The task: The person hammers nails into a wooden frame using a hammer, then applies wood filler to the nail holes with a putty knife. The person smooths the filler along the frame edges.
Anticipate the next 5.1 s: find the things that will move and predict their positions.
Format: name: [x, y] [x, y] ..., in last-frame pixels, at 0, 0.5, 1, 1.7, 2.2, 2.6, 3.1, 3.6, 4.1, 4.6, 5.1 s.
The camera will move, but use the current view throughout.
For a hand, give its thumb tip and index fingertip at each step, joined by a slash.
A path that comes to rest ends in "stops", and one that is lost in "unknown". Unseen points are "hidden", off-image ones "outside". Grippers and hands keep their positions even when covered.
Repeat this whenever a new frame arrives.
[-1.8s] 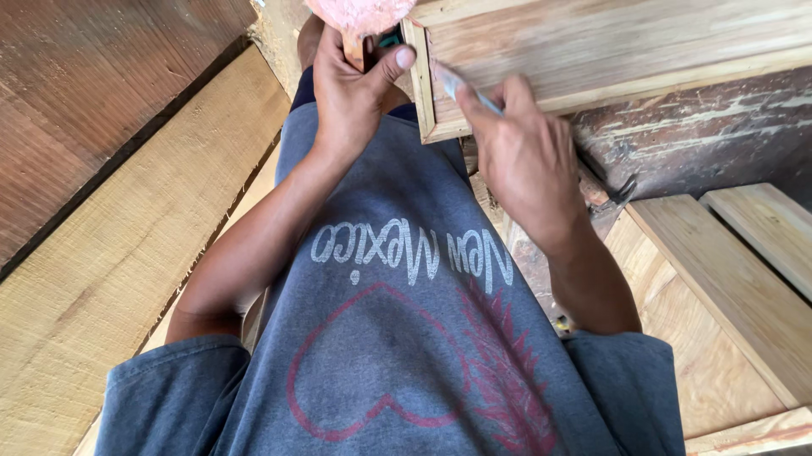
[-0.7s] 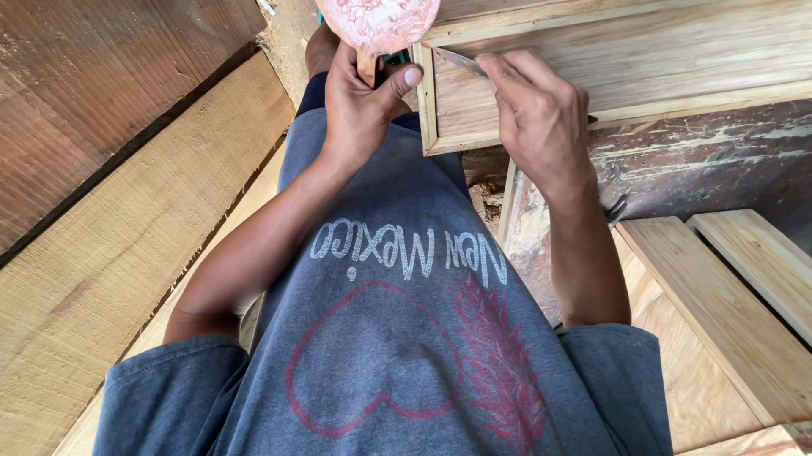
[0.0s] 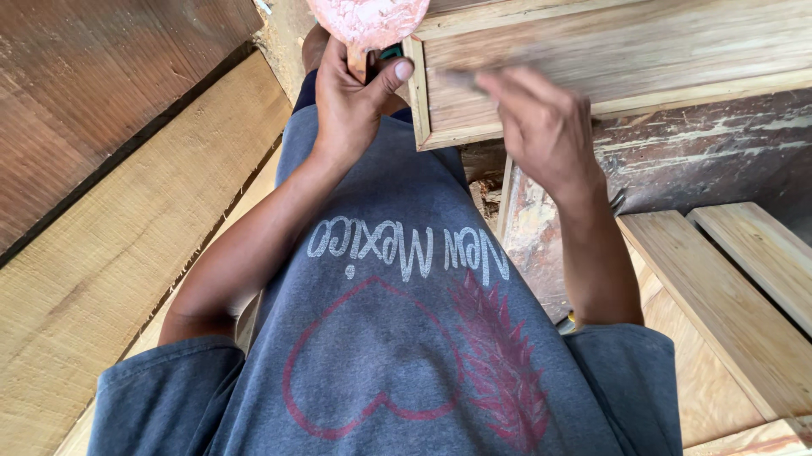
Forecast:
orange scoop of pink wood filler: [368, 15] [366, 12] outside outside [640, 122] [545, 156] [513, 155] [520, 149] [506, 128] [518, 145] [522, 142]
putty knife with dark handle: [485, 82] [541, 115] [630, 155] [488, 211] [438, 192] [423, 108] [475, 98] [469, 116] [467, 90] [469, 95] [458, 72]
left hand: [406, 63]/[382, 18] [403, 63]/[379, 23] outside outside [631, 73]/[656, 80] [555, 132]/[583, 140] [535, 119]/[547, 145] [539, 119]/[548, 142] [530, 97]/[541, 116] [538, 115]/[544, 140] [536, 113]/[539, 136]
right hand: [503, 88]/[480, 80] [550, 125]/[550, 112] [626, 157]/[631, 153] [493, 209]/[486, 210] [440, 195]/[440, 201] [409, 89]/[418, 107] [483, 74]/[475, 99] [483, 87]/[470, 114] [499, 53]/[469, 89] [498, 67]/[468, 100] [489, 40]/[456, 62]

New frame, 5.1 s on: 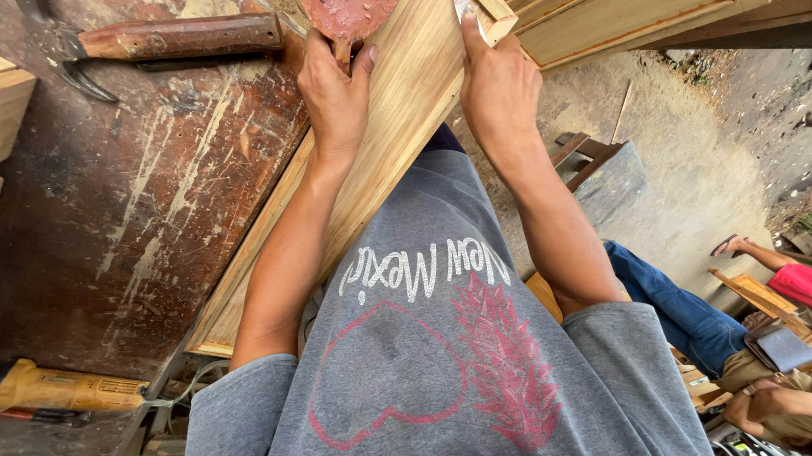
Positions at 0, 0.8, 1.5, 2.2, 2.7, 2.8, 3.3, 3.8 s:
putty knife with dark handle: [466, 11] [466, 13] [461, 11] [475, 36] [475, 20] [477, 20] [477, 20] [487, 29]
right hand: [470, 50]/[472, 15] [468, 56]/[473, 14] [478, 53]/[474, 7] [495, 47]/[489, 34] [481, 53]/[477, 16] [476, 48]/[471, 9] [480, 45]/outside [513, 66]/[504, 28]

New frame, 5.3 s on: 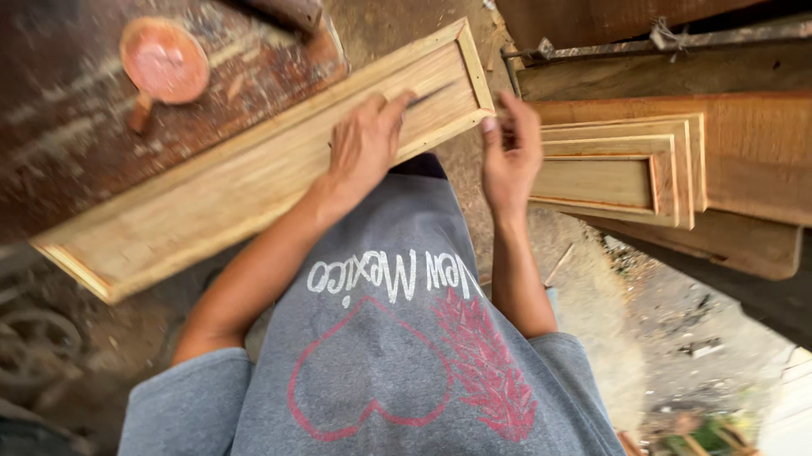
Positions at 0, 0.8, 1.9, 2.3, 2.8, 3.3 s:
putty knife with dark handle: [416, 101] [419, 70] [427, 89] [432, 87] [432, 86] [428, 110]
left hand: [401, 115]/[408, 92] [404, 81]/[414, 59] [414, 93]/[419, 87] [421, 96]/[425, 86] [419, 98]/[425, 90] [412, 121]/[422, 115]
right hand: [484, 116]/[502, 89] [487, 104]/[488, 79] [485, 101]/[487, 73] [485, 99]/[488, 72] [486, 103]/[488, 77] [487, 96]/[484, 73]

